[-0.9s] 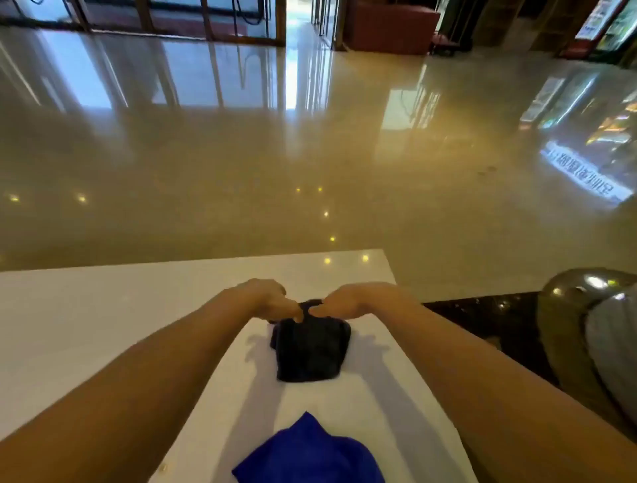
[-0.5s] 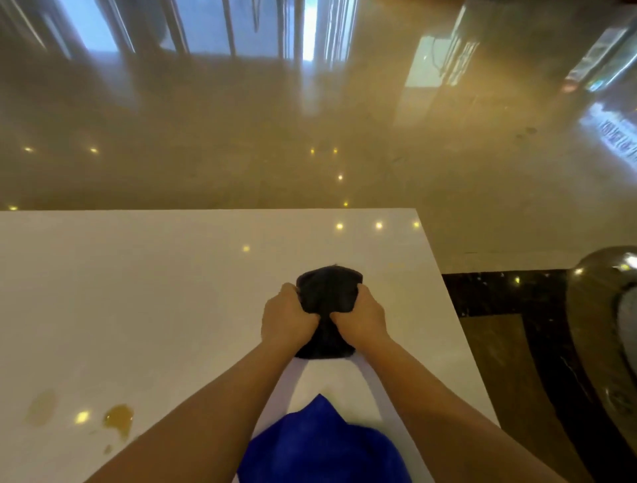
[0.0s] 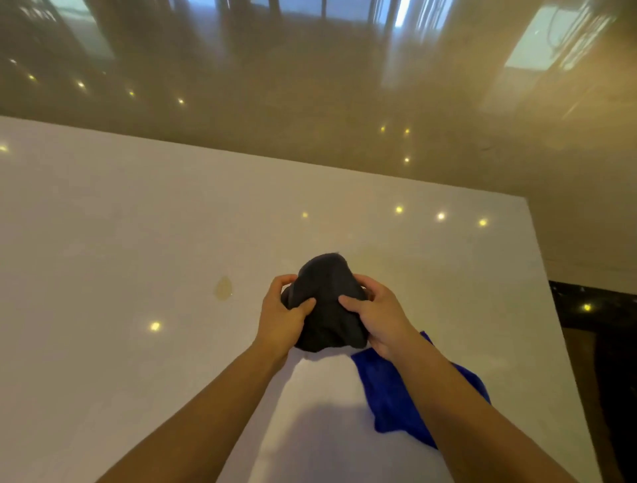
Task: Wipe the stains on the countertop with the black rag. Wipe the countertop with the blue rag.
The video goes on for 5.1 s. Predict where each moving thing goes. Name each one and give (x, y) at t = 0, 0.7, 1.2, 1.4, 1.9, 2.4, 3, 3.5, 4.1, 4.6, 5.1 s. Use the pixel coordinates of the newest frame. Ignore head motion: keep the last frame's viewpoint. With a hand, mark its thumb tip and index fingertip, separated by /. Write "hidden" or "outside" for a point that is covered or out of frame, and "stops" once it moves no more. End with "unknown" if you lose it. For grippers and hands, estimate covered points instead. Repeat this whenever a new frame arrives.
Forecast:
black rag: (325, 304) (303, 362) (260, 243) (237, 280) (241, 283) (266, 276) (451, 265) stops
blue rag: (408, 393) (408, 393) (408, 393) (408, 393) (408, 393) (408, 393) (408, 393) (415, 419) (310, 336) (244, 440) (267, 204)
left hand: (316, 297)/(304, 280) (176, 329)/(148, 306) (177, 330)/(151, 308) (179, 329)/(152, 308) (179, 330)/(152, 310) (175, 330)/(148, 307) (322, 351)/(309, 339) (405, 387)/(399, 382) (191, 351)/(146, 342) (193, 353)/(152, 343) (193, 354)/(152, 340)
right hand: (338, 296)/(341, 279) (258, 380)/(284, 336) (235, 241)/(245, 223) (213, 282)/(218, 271) (213, 299)/(216, 271) (235, 292)/(243, 265) (423, 266)/(441, 243) (426, 398)/(419, 383) (291, 375)/(277, 330) (209, 480)/(212, 423) (245, 211)/(249, 192)

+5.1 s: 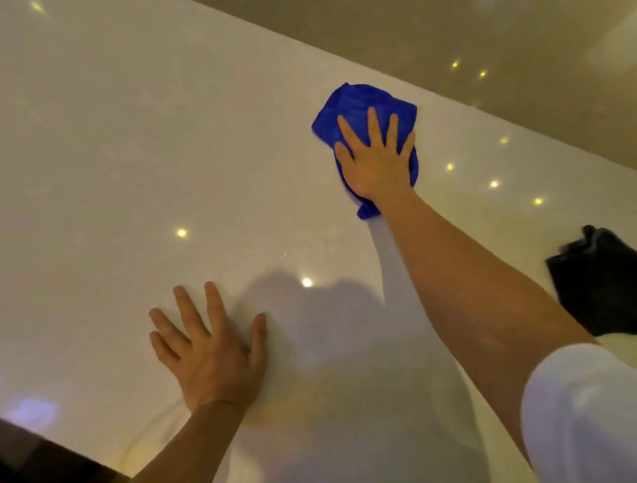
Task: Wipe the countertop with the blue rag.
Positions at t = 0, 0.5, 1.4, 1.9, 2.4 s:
blue rag: (366, 141) (335, 287) (490, 238) (300, 437) outside
left hand: (259, 319)/(211, 290) (256, 319)/(205, 289) (258, 320)/(207, 288) (253, 327)/(210, 292) (388, 469)/(406, 438)
right hand: (338, 145)/(345, 120) (299, 305)/(302, 262) (455, 236)/(480, 211) (259, 458)/(291, 404) outside

